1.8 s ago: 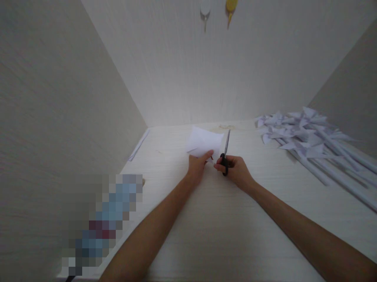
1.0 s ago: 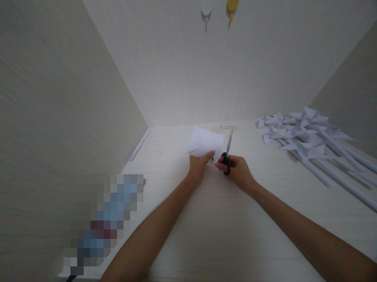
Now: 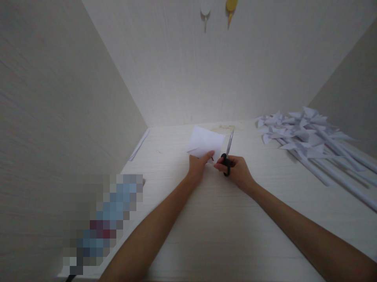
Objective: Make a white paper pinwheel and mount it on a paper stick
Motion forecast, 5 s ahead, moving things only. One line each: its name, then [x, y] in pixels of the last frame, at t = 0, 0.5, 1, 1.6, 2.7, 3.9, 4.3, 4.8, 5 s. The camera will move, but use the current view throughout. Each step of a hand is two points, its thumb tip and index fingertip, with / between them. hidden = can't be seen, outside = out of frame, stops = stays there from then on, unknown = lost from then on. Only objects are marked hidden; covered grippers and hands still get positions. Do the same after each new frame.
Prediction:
white paper square: [206, 143] [206, 143] [208, 143] [209, 144] [188, 140] [183, 139] stops
black-handled scissors: [227, 154] [228, 153] [229, 152] [228, 153] [216, 161] [214, 167] stops
left hand: [213, 151]/[210, 150] [214, 152]/[211, 149] [215, 153]/[212, 149] [216, 153]/[214, 151] [198, 144]/[194, 145] [195, 143]/[193, 144] stops
right hand: [214, 165]/[217, 166] [215, 164]/[218, 166] [216, 161]/[220, 167] [216, 160]/[221, 168] [212, 167]/[220, 177] [209, 172]/[222, 181] stops

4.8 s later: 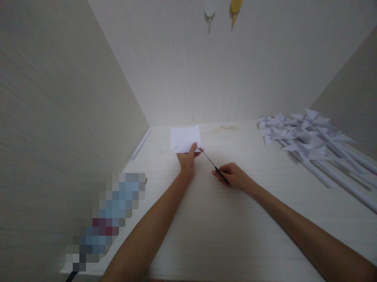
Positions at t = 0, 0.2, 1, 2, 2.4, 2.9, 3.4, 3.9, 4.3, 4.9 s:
white paper square: [186, 139] [185, 139] [185, 139] [184, 139] [201, 139] [213, 141] [214, 141] [212, 141] [212, 141] [212, 146]
black-handled scissors: [216, 167] [215, 167] [215, 167] [214, 167] [233, 150] stops
left hand: [197, 143]/[194, 143] [197, 143]/[195, 144] [196, 142]/[195, 144] [195, 142]/[194, 143] [210, 147]/[205, 145] [218, 153]/[215, 158] [219, 153]/[217, 155] [220, 153]/[216, 153] [220, 153]/[216, 154] [188, 137]/[208, 144]
right hand: [211, 172]/[223, 182] [210, 172]/[223, 182] [210, 172]/[223, 182] [210, 173]/[224, 183] [220, 160]/[221, 161] [221, 157]/[223, 161] [220, 160]/[223, 163] [220, 162]/[221, 161] [219, 163]/[221, 162] [221, 162]/[223, 164]

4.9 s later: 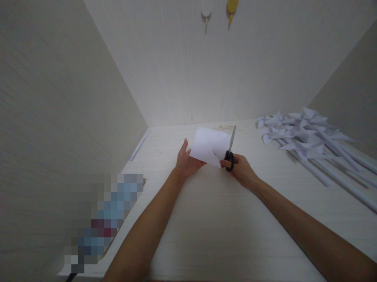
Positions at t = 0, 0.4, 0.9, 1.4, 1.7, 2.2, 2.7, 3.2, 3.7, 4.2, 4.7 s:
black-handled scissors: [230, 150] [237, 146] [243, 143] [235, 149] [233, 150] [233, 151] [233, 150] [234, 151] [235, 150] [235, 150] [237, 149]
left hand: [187, 137]/[206, 144] [197, 144]/[205, 143] [213, 156]/[210, 145] [211, 149]/[206, 141] [217, 152]/[211, 144] [216, 152]/[208, 145] [215, 152]/[210, 147] [217, 152]/[211, 145] [218, 153]/[211, 144] [219, 154]/[214, 146] [217, 154]/[214, 156]
right hand: [220, 162]/[222, 164] [225, 156]/[228, 155] [232, 149]/[234, 153] [218, 160]/[223, 162] [217, 161]/[223, 162] [217, 164]/[221, 162] [216, 164]/[220, 162] [217, 164]/[221, 162] [217, 161]/[222, 162] [218, 160]/[222, 161] [221, 158]/[224, 160]

